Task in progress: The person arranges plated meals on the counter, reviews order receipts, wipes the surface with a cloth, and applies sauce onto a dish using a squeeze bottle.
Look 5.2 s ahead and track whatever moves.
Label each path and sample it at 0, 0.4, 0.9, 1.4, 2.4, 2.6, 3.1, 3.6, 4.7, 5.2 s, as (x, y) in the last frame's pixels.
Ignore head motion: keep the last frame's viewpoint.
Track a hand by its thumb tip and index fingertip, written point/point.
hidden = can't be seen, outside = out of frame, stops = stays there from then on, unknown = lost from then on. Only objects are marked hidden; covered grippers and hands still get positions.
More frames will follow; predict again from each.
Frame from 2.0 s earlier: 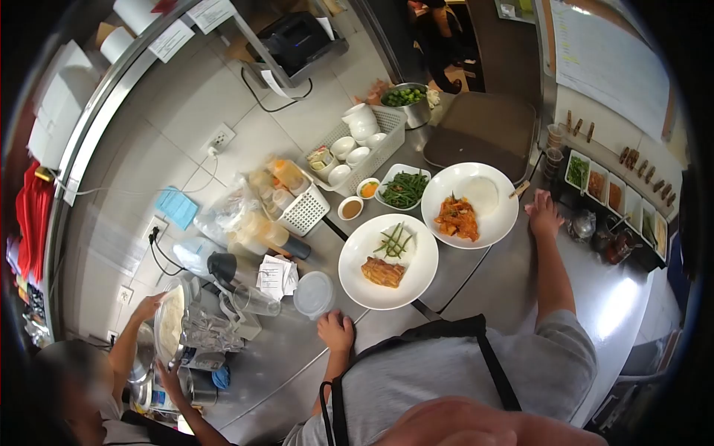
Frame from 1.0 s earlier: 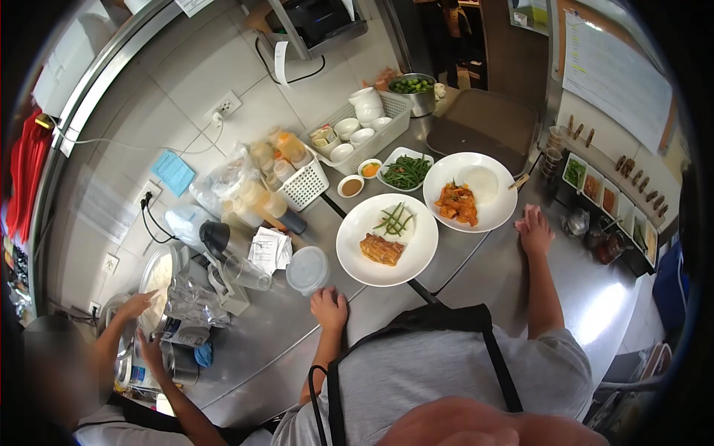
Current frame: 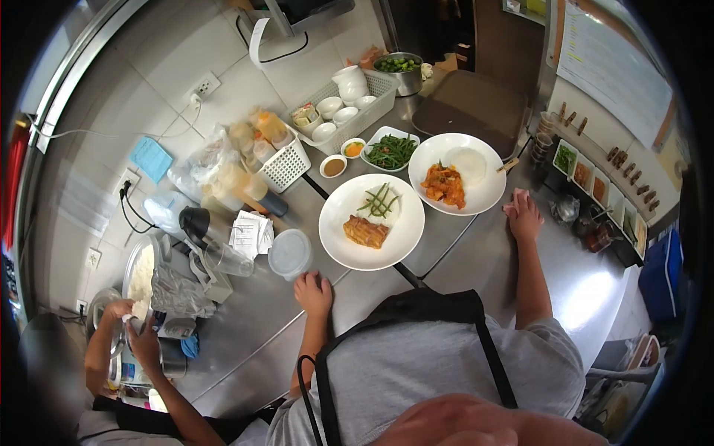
left hand: (323, 280)/(313, 272) (304, 275)/(290, 263) (293, 270)/(289, 267) (256, 253)/(241, 253) (273, 246)/(247, 246) (273, 250)/(249, 249) (280, 262)/(262, 258) (286, 266)/(271, 261) stops

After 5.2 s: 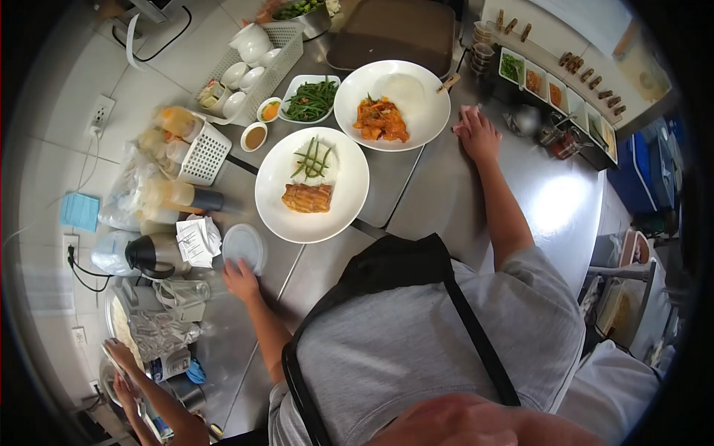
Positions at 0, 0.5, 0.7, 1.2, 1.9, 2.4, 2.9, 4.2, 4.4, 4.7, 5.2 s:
left hand: (240, 261)/(226, 260) (240, 260)/(226, 260) (239, 260)/(226, 260) (240, 260)/(226, 261) (264, 262)/(256, 261) (261, 262)/(256, 264) stops

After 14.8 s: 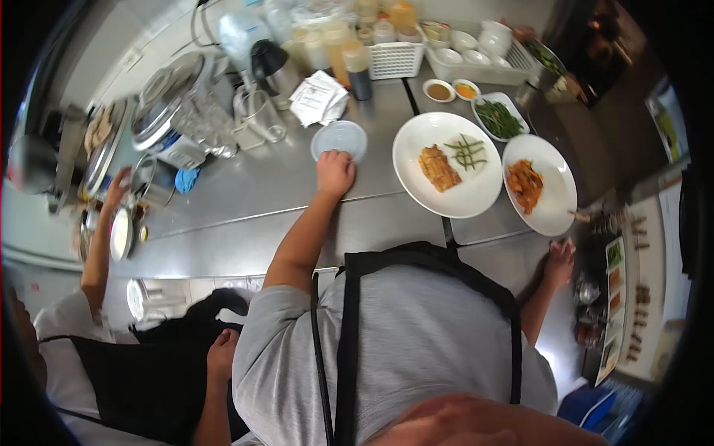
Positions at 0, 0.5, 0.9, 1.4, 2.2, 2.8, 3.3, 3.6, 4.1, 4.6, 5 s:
round clear plastic container with lid: (339, 144) (335, 144) (265, 176) (293, 160) stops
left hand: (351, 163)/(348, 160) (348, 161)/(346, 159) (287, 175)/(284, 173) (311, 174)/(308, 167) (326, 182)/(322, 165) (374, 199)/(374, 185) stops

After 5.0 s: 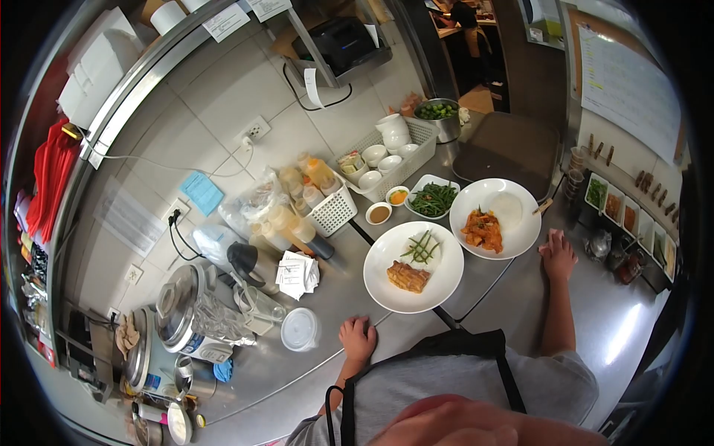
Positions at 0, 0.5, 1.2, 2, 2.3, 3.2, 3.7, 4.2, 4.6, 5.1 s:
right hand: (549, 251)/(558, 232) (549, 252)/(557, 234) (548, 251)/(555, 234) (549, 251)/(558, 232) (548, 252)/(557, 232) (543, 248)/(552, 235) (529, 274)/(532, 263) (522, 266)/(531, 251) (519, 264)/(529, 247) (516, 266)/(528, 249)

